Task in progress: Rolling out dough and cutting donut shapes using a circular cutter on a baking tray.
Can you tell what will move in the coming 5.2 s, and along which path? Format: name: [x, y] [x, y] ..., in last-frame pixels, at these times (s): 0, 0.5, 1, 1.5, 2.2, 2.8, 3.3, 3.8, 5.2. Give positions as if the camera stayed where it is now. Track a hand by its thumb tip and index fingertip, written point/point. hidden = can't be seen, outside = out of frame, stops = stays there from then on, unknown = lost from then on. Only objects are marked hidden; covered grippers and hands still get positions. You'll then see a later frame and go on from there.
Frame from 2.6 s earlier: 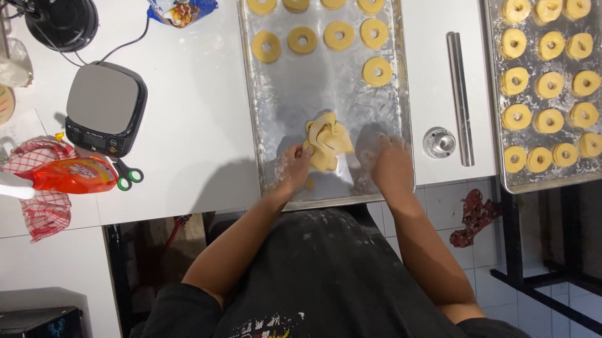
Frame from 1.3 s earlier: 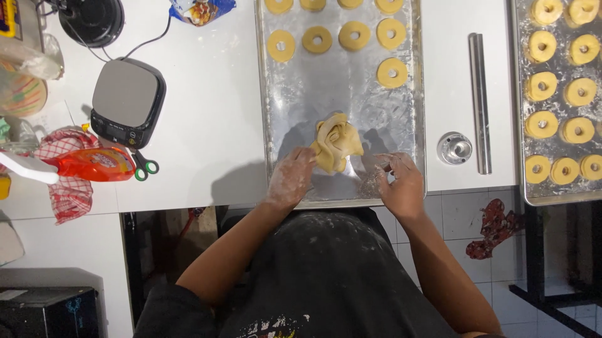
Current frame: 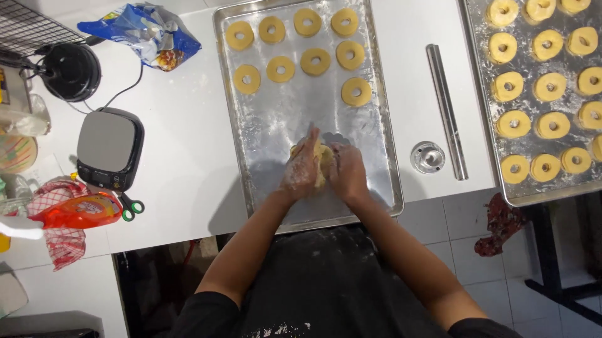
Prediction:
lump of yellow dough: [320, 161] [301, 174] [297, 171] [303, 160] [315, 159] [323, 161] [326, 169] [314, 178] [314, 178]
steel rolling pin: [447, 112] [447, 112] [447, 112] [447, 112] [447, 112] [467, 90] [425, 70] [315, 157] [318, 168]
left hand: [314, 160]/[314, 133] [319, 145]/[308, 116] [291, 150]/[300, 138] [288, 149]/[284, 131] [302, 155]/[294, 131] [323, 162]/[299, 141] [327, 164]/[313, 164] [275, 155]/[263, 148] [288, 156]/[274, 130]
right hand: [331, 157]/[331, 145] [307, 146]/[313, 133] [293, 157]/[291, 144] [318, 139]/[324, 130] [384, 109]/[404, 93] [463, 144]/[474, 147] [417, 145]/[417, 155] [356, 159]/[354, 149] [347, 155]/[364, 130]

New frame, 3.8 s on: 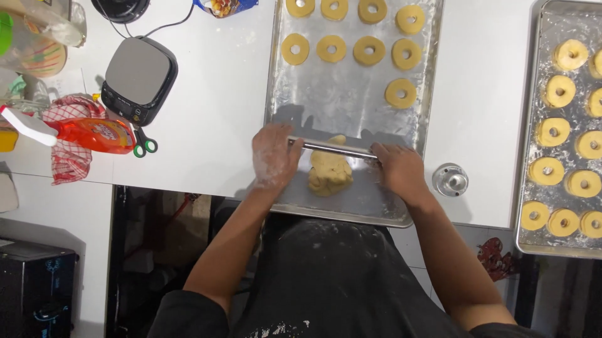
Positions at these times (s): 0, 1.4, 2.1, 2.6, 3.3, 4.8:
lump of yellow dough: [330, 169] [330, 169] [332, 160] [334, 154] [328, 145] [328, 145]
steel rolling pin: [336, 149] [334, 162] [403, 128] [407, 132] [338, 133] [339, 135]
left hand: [299, 135]/[290, 125] [310, 140]/[303, 111] [343, 160]/[326, 132] [348, 122]/[339, 106] [308, 113]/[306, 100] [316, 99]/[309, 70]
right hand: [377, 162]/[378, 152] [367, 156]/[392, 136] [405, 173]/[413, 175] [409, 170]/[418, 183] [371, 128]/[380, 131] [377, 115]/[403, 92]

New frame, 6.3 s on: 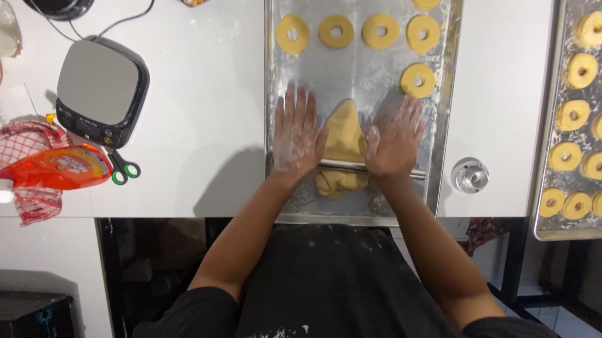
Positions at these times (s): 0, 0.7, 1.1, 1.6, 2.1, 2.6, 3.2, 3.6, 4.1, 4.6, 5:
steel rolling pin: [349, 166] [347, 196] [346, 201] [351, 174] [350, 159] [357, 130] [352, 146] [350, 166] [357, 124] [351, 173] [357, 137]
left hand: [326, 134]/[315, 99] [323, 184]/[314, 153] [324, 196]/[315, 164] [328, 149]/[318, 116] [325, 124]/[309, 94] [335, 103]/[320, 67] [330, 132]/[322, 101] [328, 176]/[316, 142] [340, 89]/[328, 52] [330, 204]/[315, 166] [335, 127]/[320, 93]
right hand: [369, 136]/[398, 108] [358, 192]/[380, 163] [356, 207]/[377, 175] [375, 157]/[398, 129] [381, 122]/[412, 94] [376, 103]/[402, 75] [372, 139]/[401, 115] [364, 183]/[384, 150] [388, 96]/[422, 71] [369, 202]/[391, 172] [385, 128]/[411, 101]

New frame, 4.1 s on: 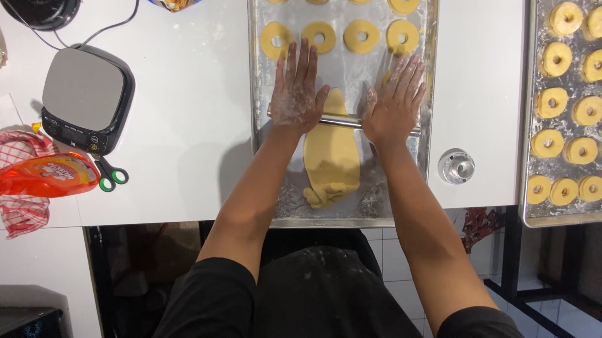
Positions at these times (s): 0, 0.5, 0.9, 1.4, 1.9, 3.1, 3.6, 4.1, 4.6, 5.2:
steel rolling pin: [343, 121] [341, 169] [344, 131] [343, 149] [343, 176] [232, 142] [225, 146] [226, 142] [223, 148] [223, 147]
round metal donut cutter: [455, 166] [455, 166] [455, 166] [455, 166] [455, 166] [326, 146] [323, 146] [328, 142] [370, 142] [473, 163]
left hand: [325, 88]/[312, 52] [321, 202]/[304, 164] [323, 125]/[306, 91] [318, 144]/[301, 114] [308, 185]/[303, 171] [226, 194]/[216, 196] [214, 198]/[200, 200] [215, 189]/[194, 188] [243, 175]/[224, 166] [328, 141]/[325, 134]
right hand: [372, 92]/[403, 66] [360, 198]/[380, 167] [372, 124]/[395, 96] [371, 148]/[389, 120] [416, 193]/[436, 179] [322, 153]/[329, 140] [316, 144]/[326, 147] [322, 148]/[332, 142] [368, 145]/[376, 140] [389, 145]/[391, 133]

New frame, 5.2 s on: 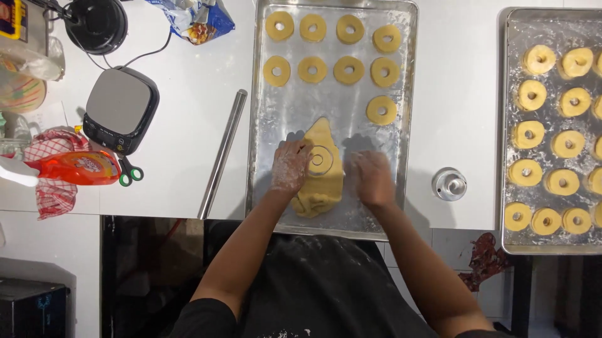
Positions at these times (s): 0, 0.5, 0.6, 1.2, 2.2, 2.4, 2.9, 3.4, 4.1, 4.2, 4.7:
lump of yellow dough: [319, 175] [319, 175] [319, 175] [319, 175] [319, 175] [319, 175] [319, 175] [319, 175] [314, 179] [316, 179] [314, 186]
small dough ring: [318, 160] [315, 157] [315, 157] [317, 161] [342, 114] [341, 106] stops
left hand: [312, 154]/[310, 148] [311, 153]/[310, 146] [310, 153]/[310, 146] [312, 157]/[310, 155] [335, 107]/[334, 95] [330, 100]/[332, 94] [327, 100]/[334, 94] [318, 104]/[321, 89] [315, 142]/[316, 131] [314, 153]/[318, 140] [299, 209]/[306, 195]
right hand: [362, 160]/[364, 149] [325, 155]/[326, 152] [325, 156]/[325, 151] [322, 162]/[323, 159] [342, 117]/[346, 106] [362, 118]/[368, 102] [356, 123]/[360, 107] [355, 133]/[353, 120] [321, 154]/[333, 124] [318, 161]/[326, 131] [320, 208]/[320, 189]

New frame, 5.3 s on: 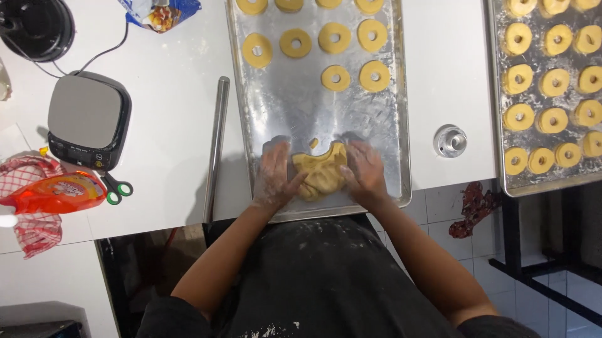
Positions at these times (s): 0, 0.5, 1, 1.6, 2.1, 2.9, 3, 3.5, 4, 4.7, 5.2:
lump of yellow dough: [320, 173] [316, 174] [312, 179] [316, 161] [313, 153] [313, 166] stops
steel rolling pin: [215, 150] [215, 150] [215, 150] [215, 150] [215, 150] [215, 150] [216, 151] [227, 144] [322, 175] [326, 161] [327, 154]
left hand: [312, 177]/[299, 154] [318, 149]/[314, 144] [280, 166]/[289, 170] [302, 166]/[294, 172] [297, 167]/[300, 155] [244, 168]/[244, 165] [218, 179]/[225, 182] [198, 193]/[185, 195] [285, 159]/[277, 149] [293, 136]/[277, 124] [295, 127]/[280, 120]
right hand: [334, 172]/[340, 150] [325, 166]/[334, 157] [320, 189]/[328, 170] [319, 187]/[330, 180] [308, 179]/[302, 170] [321, 144]/[313, 139] [279, 138]/[265, 130] [238, 138]/[233, 134] [339, 163]/[346, 152] [342, 140]/[358, 108] [342, 127]/[367, 95]

